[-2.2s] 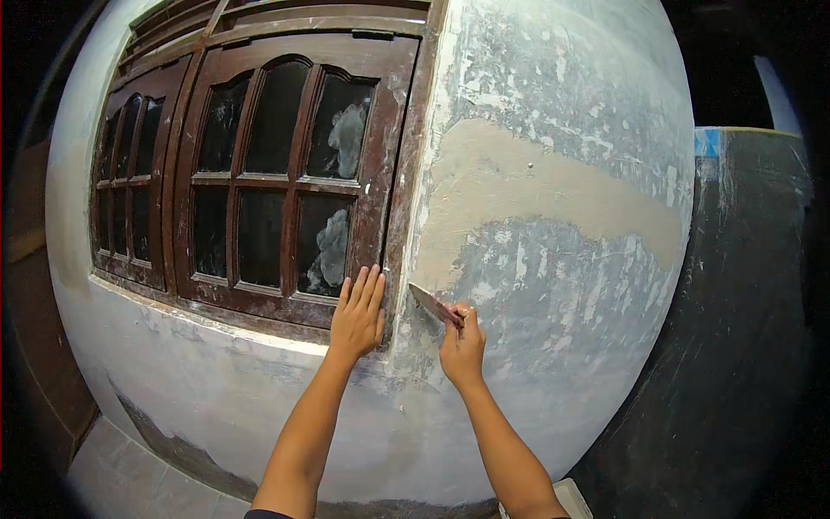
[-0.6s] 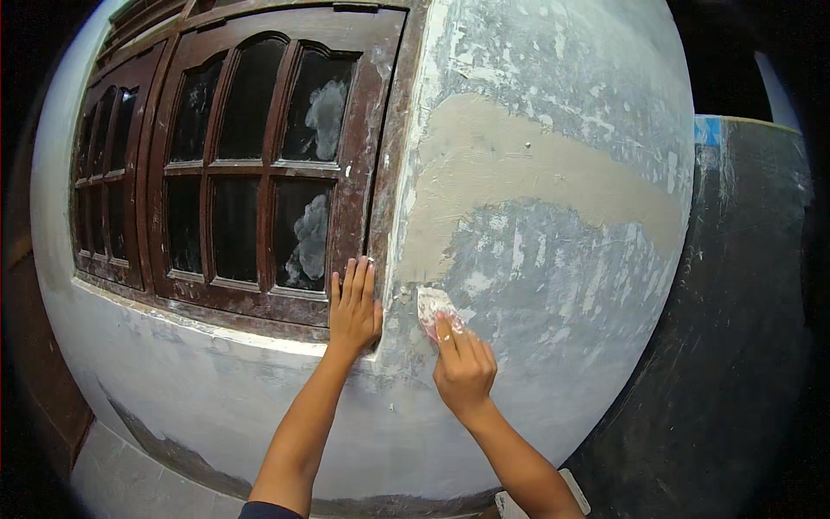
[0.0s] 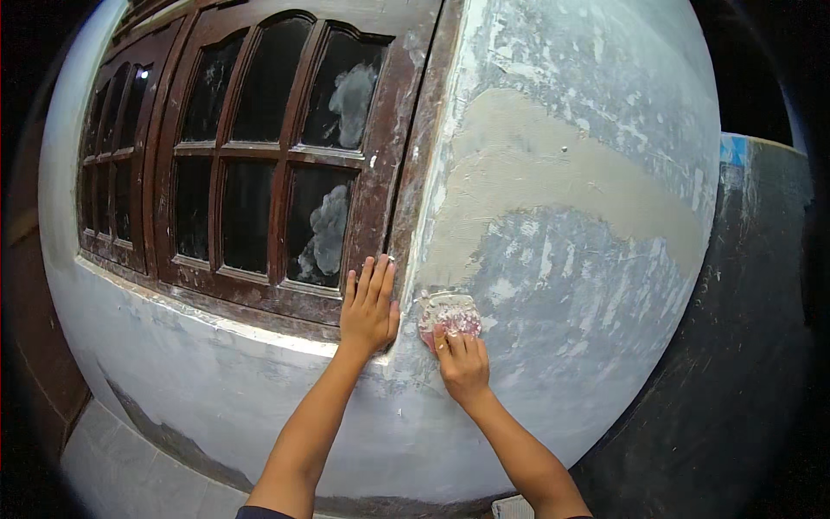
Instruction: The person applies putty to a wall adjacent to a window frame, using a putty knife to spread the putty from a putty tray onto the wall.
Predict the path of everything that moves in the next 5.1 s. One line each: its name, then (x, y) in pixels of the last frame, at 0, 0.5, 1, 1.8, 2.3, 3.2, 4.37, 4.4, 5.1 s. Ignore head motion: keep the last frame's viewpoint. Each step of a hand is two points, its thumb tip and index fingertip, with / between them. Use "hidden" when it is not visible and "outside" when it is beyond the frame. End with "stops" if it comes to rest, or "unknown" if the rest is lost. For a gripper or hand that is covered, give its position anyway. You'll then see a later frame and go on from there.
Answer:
red plastic putty knife: (449, 319) (452, 320) (446, 269) (425, 284) (452, 283) (481, 296) (475, 304) (482, 305) (484, 307)
right hand: (443, 348)/(437, 324) (478, 324)/(464, 298) (467, 272)/(455, 226) (446, 281)/(432, 243) (483, 286)/(488, 250) (494, 303)/(505, 275) (492, 311)/(505, 289) (500, 310)/(515, 291) (493, 313)/(506, 295)

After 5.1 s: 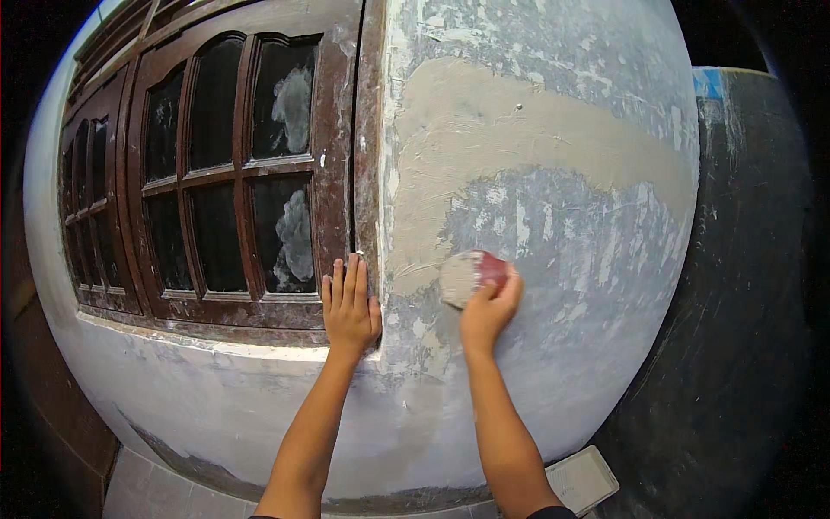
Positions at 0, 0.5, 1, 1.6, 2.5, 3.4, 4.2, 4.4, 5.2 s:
red plastic putty knife: (472, 276) (465, 270) (418, 281) (457, 299) (434, 278) (473, 269) (475, 289) (453, 287) (495, 272)
right hand: (482, 281)/(493, 261) (482, 278)/(497, 261) (435, 286)/(451, 265) (474, 309)/(492, 296) (455, 284)/(467, 267) (491, 276)/(507, 262) (493, 297)/(505, 281) (467, 289)/(479, 272) (508, 277)/(520, 263)

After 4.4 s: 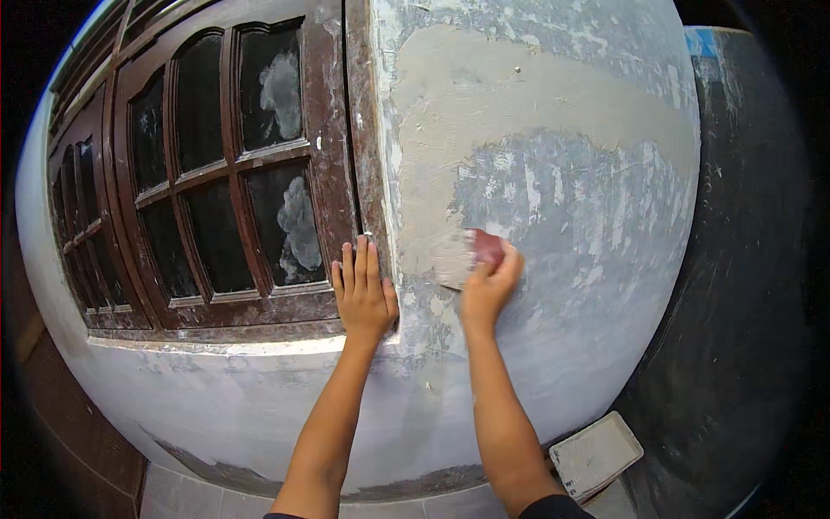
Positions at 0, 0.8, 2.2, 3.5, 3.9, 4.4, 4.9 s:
red plastic putty knife: (468, 257) (510, 238) (583, 398) (579, 432) (577, 432) (575, 439) (560, 452)
left hand: (383, 280)/(370, 243) (385, 279)/(371, 244) (560, 414)/(567, 392) (535, 464)/(537, 450) (535, 467)/(538, 454) (528, 471)/(530, 459) (510, 476)/(513, 463)
right hand: (483, 258)/(494, 240) (524, 242)/(535, 227) (590, 399)/(594, 396) (583, 433)/(584, 430) (582, 433)/(583, 431) (580, 441)/(581, 436) (567, 450)/(565, 450)

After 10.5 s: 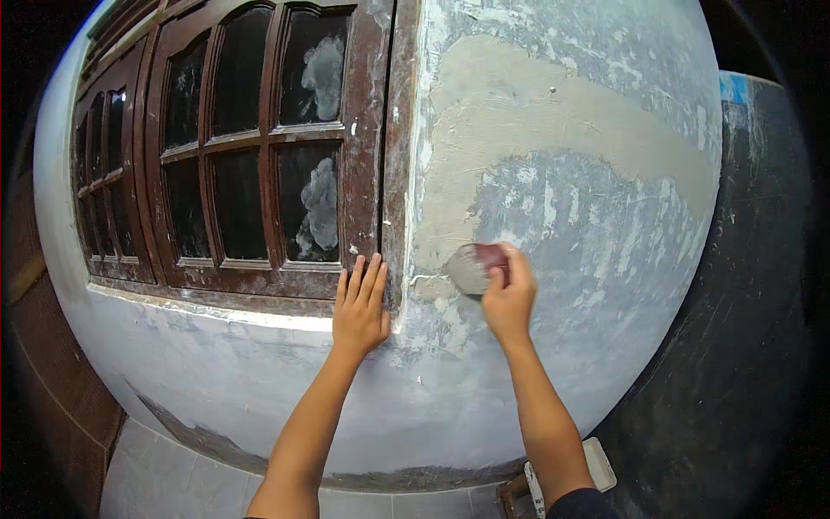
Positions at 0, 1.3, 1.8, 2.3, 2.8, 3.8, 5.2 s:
red plastic putty knife: (476, 267) (489, 259) (468, 273) (522, 315) (584, 408) (563, 510) (586, 478)
right hand: (497, 272)/(497, 244) (509, 265)/(512, 238) (487, 280)/(490, 257) (536, 322)/(545, 305) (594, 413)/(598, 403) (564, 515)/(570, 510) (592, 480)/(597, 476)

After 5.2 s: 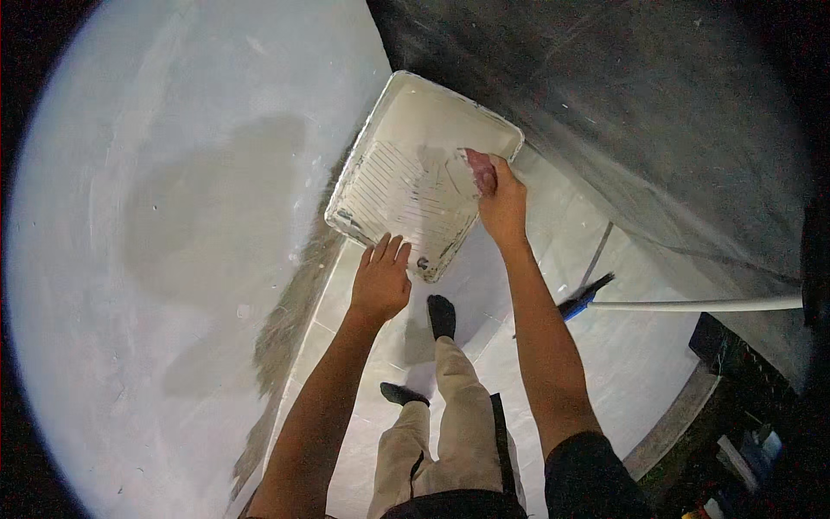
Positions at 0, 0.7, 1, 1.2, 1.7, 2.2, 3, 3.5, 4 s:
red plastic putty knife: (472, 173) (433, 149) (436, 157) (444, 167) (393, 208) (220, 208) (233, 192) (215, 278) (214, 255)
left hand: (402, 278)/(404, 245) (389, 279)/(388, 247) (386, 289)/(383, 256) (386, 298)/(383, 266) (340, 316)/(333, 285) (240, 319)/(216, 281) (237, 301)/(201, 288) (199, 335)/(155, 342) (187, 314)/(143, 327)
right hand: (487, 170)/(490, 156) (448, 148)/(439, 136) (447, 154)/(438, 145) (454, 161)/(447, 150) (406, 200)/(397, 190) (243, 209)/(229, 177) (269, 189)/(239, 157) (267, 262)/(230, 279) (249, 262)/(222, 274)

